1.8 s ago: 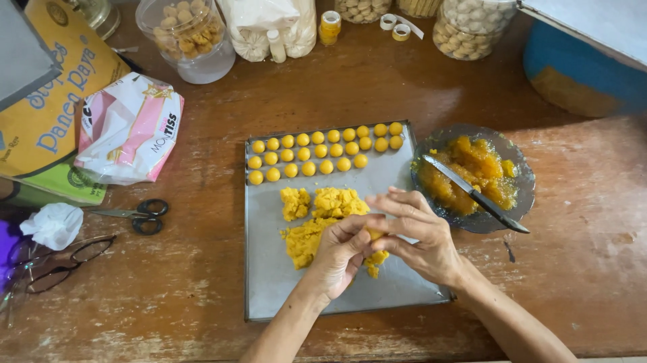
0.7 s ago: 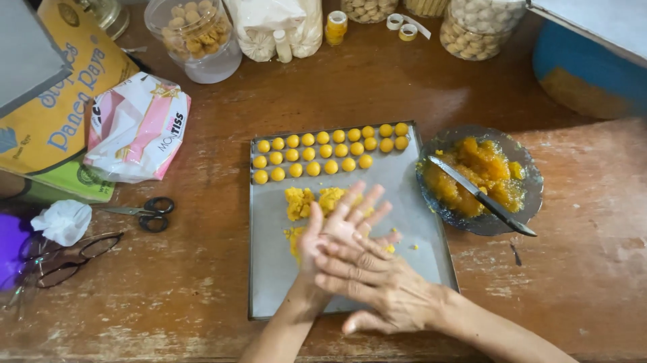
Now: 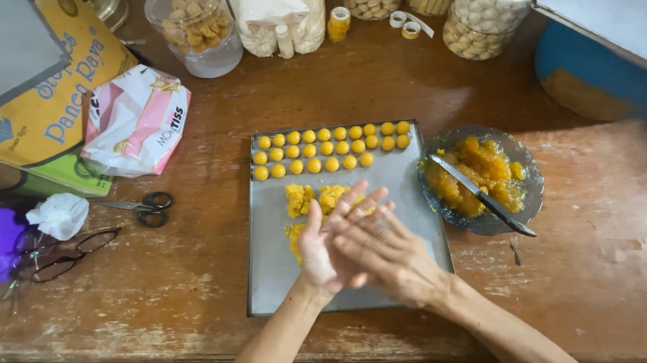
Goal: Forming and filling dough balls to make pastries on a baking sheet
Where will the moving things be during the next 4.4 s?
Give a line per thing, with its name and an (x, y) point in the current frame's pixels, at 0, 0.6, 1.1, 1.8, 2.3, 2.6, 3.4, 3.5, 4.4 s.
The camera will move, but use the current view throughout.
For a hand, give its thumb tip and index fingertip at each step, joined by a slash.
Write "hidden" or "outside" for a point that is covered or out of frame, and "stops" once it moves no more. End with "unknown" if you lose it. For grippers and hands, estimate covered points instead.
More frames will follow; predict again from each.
yellow dough ball: (350, 241) (357, 240) (378, 233) (367, 238) (358, 242) (353, 244) (379, 236) (380, 237) hidden
left hand: (313, 201)/(366, 184) (321, 203)/(372, 185) (364, 214)/(392, 224) (308, 201)/(356, 179) (318, 204)/(367, 187) (316, 203)/(361, 185) (369, 224)/(393, 232) (361, 219)/(400, 233) (317, 202)/(362, 183)
right hand: (346, 281)/(340, 240) (363, 254)/(350, 224) (370, 246)/(371, 217) (359, 293)/(341, 244) (356, 298)/(337, 249) (369, 277)/(352, 239) (371, 252)/(376, 219) (371, 256)/(377, 222) (367, 282)/(343, 250)

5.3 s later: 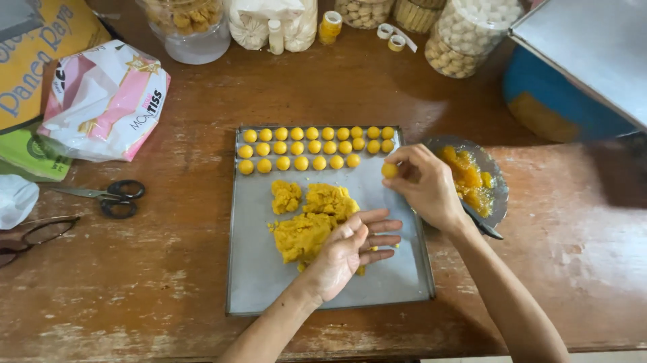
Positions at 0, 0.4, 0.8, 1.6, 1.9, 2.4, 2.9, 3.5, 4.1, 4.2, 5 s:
yellow dough ball: (389, 170) (338, 241) (341, 240) (347, 238) (362, 224) (378, 158) (369, 161) stops
yellow dough piece: hidden hidden hidden hidden hidden hidden hidden hidden (361, 250) (362, 250) (374, 229)
left hand: (367, 226)/(389, 214) (303, 196)/(345, 178) (293, 195)/(343, 175) (310, 196)/(355, 180) (354, 211)/(376, 205) (375, 233)/(393, 221) (373, 235)/(391, 221) (346, 214)/(369, 199) (330, 206)/(347, 186) (334, 208)/(348, 188) (358, 213)/(366, 193)
right hand: (385, 182)/(388, 166) (337, 257)/(328, 226) (334, 329)/(308, 264) (346, 252)/(337, 223) (352, 237)/(355, 205) (375, 170)/(369, 151) (379, 169)/(361, 156) (390, 166)/(373, 160) (363, 253)/(365, 248) (364, 247)/(366, 248) (373, 233)/(369, 220)

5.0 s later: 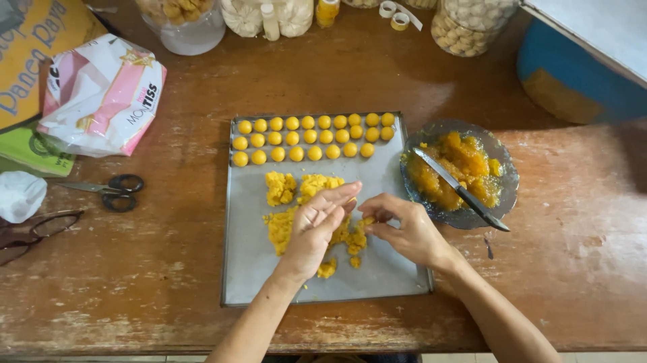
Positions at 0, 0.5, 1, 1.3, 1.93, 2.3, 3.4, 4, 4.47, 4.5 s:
yellow dough piece: (366, 223) (364, 216) (362, 217) (370, 211) (369, 215) (368, 215) (377, 225) (382, 228) stops
black-handled knife: (460, 189) (460, 189) (460, 189) (460, 189) (460, 189) (460, 189) (460, 189) (463, 178) (472, 211) (470, 211)
left hand: (345, 207)/(355, 185) (357, 216)/(372, 186) (359, 214)/(369, 205) (367, 222)/(376, 187) (366, 219)/(377, 197) (367, 218)/(374, 194) (371, 224)/(376, 194) (372, 229)/(385, 219) stops
right hand: (365, 227)/(360, 213) (364, 223)/(362, 204) (369, 223)/(371, 211) (374, 214)/(373, 204) (376, 214)/(369, 209) (373, 212)/(369, 207) (385, 232)/(368, 211) (496, 206)/(467, 184) (492, 235)/(483, 211) (491, 234)/(480, 211)

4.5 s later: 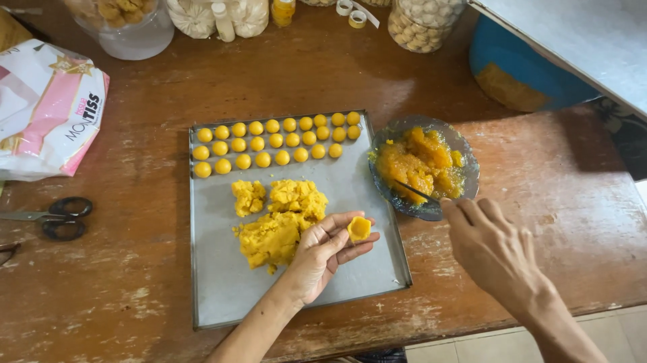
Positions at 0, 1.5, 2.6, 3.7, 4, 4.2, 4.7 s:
yellow dough piece: (359, 229) (358, 229) (358, 226) (320, 190) (316, 188) (321, 193) (338, 212)
black-handled knife: (439, 203) (430, 205) (428, 215) (374, 197) (422, 167) stops
left hand: (349, 231)/(362, 217) (349, 233)/(361, 219) (348, 233)/(360, 212) (314, 200)/(320, 177) (310, 199)/(315, 176) (315, 206)/(319, 181) (329, 217)/(332, 191)
right hand: (460, 224)/(448, 203) (446, 222)/(434, 207) (447, 226)/(429, 211) (397, 202)/(382, 202) (433, 177)/(425, 171) (434, 177)/(427, 170) (356, 227)/(348, 200)

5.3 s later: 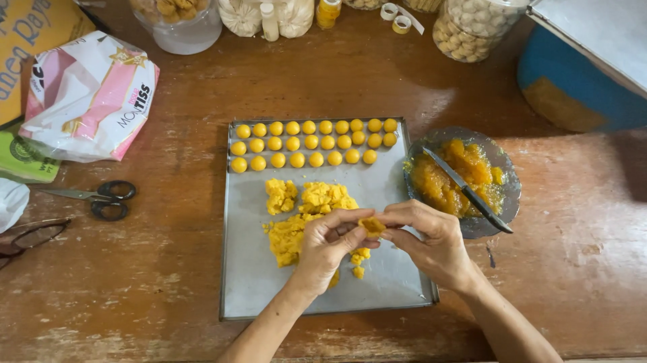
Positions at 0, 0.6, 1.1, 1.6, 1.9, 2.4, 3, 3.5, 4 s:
left hand: (366, 229)/(371, 211) (369, 230)/(376, 216) (366, 229)/(372, 216) (363, 233)/(366, 209) (360, 231)/(365, 211) (360, 231)/(365, 210) (359, 226)/(367, 210) (368, 231)/(376, 219) (370, 243)/(376, 227)
right hand: (380, 230)/(376, 221) (376, 234)/(373, 223) (381, 230)/(378, 218) (366, 248)/(362, 242) (361, 249)/(362, 250) (363, 240)/(363, 244) (393, 236)/(390, 222) (375, 247)/(374, 232) (372, 247)/(369, 236)

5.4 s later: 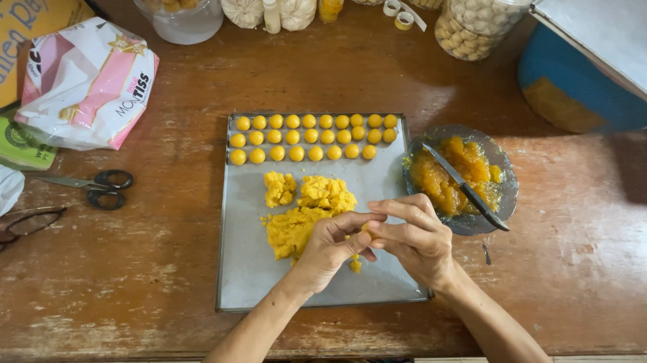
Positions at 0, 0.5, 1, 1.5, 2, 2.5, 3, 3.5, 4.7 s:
yellow dough piece: (368, 231) (375, 232) (372, 231) (370, 226) (368, 228) (344, 223) (340, 232) (336, 241) (366, 226)
left hand: (373, 233)/(382, 217) (373, 230)/(389, 218) (365, 229)/(378, 216) (355, 216)/(377, 209) (362, 225)/(375, 214) (300, 194)/(346, 170) (298, 185)/(350, 165) (288, 188)/(347, 168) (366, 229)/(373, 216)
right hand: (371, 240)/(366, 222) (371, 246)/(366, 212) (366, 255)/(366, 207) (365, 236)/(365, 206) (361, 244)/(364, 208) (346, 281)/(335, 225) (327, 333)/(303, 278) (353, 287)/(340, 235) (366, 237)/(368, 225)

